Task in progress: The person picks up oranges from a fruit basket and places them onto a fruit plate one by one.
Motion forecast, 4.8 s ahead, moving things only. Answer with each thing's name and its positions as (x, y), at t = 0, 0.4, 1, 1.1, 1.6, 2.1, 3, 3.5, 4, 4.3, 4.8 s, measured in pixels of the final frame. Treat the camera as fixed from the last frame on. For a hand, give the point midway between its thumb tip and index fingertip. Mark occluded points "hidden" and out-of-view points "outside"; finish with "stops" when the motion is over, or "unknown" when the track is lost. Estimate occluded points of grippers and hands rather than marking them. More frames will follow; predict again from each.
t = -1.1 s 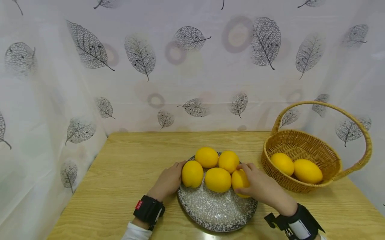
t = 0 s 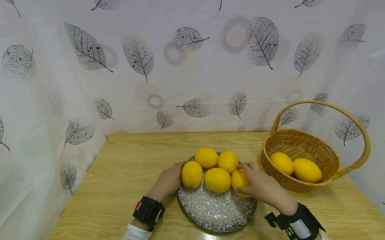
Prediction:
right hand: (235, 180) (235, 179) (235, 179) (235, 179) (239, 171) (251, 156) (285, 150) (277, 155) (271, 159) stops

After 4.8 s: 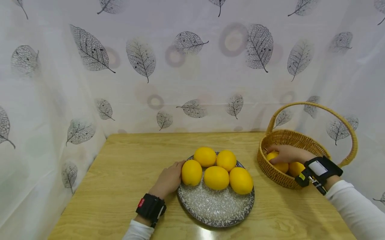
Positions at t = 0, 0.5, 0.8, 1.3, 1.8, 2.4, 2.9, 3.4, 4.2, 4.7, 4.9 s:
yellow-orange citrus fruit: (277, 162) (277, 161) (277, 161) (277, 160) (279, 157) (281, 157) (280, 158) (267, 166) (238, 181) (219, 191) (210, 195)
right hand: (268, 159) (267, 158) (267, 158) (268, 156) (270, 154) (273, 154) (272, 154) (259, 160) (230, 177) (211, 188) (203, 192)

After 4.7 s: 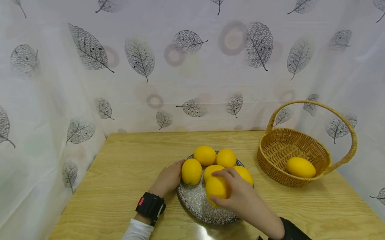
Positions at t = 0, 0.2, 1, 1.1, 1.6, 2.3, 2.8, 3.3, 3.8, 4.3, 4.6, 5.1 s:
yellow-orange citrus fruit: (218, 191) (209, 195) (202, 196) stops
right hand: (210, 187) (202, 191) (194, 195) (194, 194) (194, 194) (194, 195) (195, 194) (195, 194) (196, 192) (212, 174) (234, 156) (255, 146)

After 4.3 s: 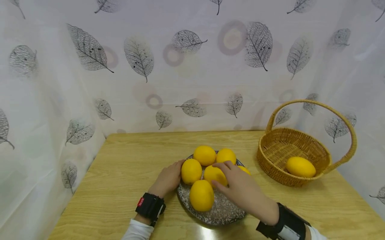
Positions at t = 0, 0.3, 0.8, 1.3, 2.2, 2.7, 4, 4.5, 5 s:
yellow-orange citrus fruit: (301, 167) (301, 167) (301, 167) (301, 167) (301, 167) (301, 167) (300, 166) (297, 161) (293, 156)
right hand: (212, 175) (233, 156) (255, 146) (273, 147) (290, 163) (291, 162) (291, 163) (290, 156) (285, 152)

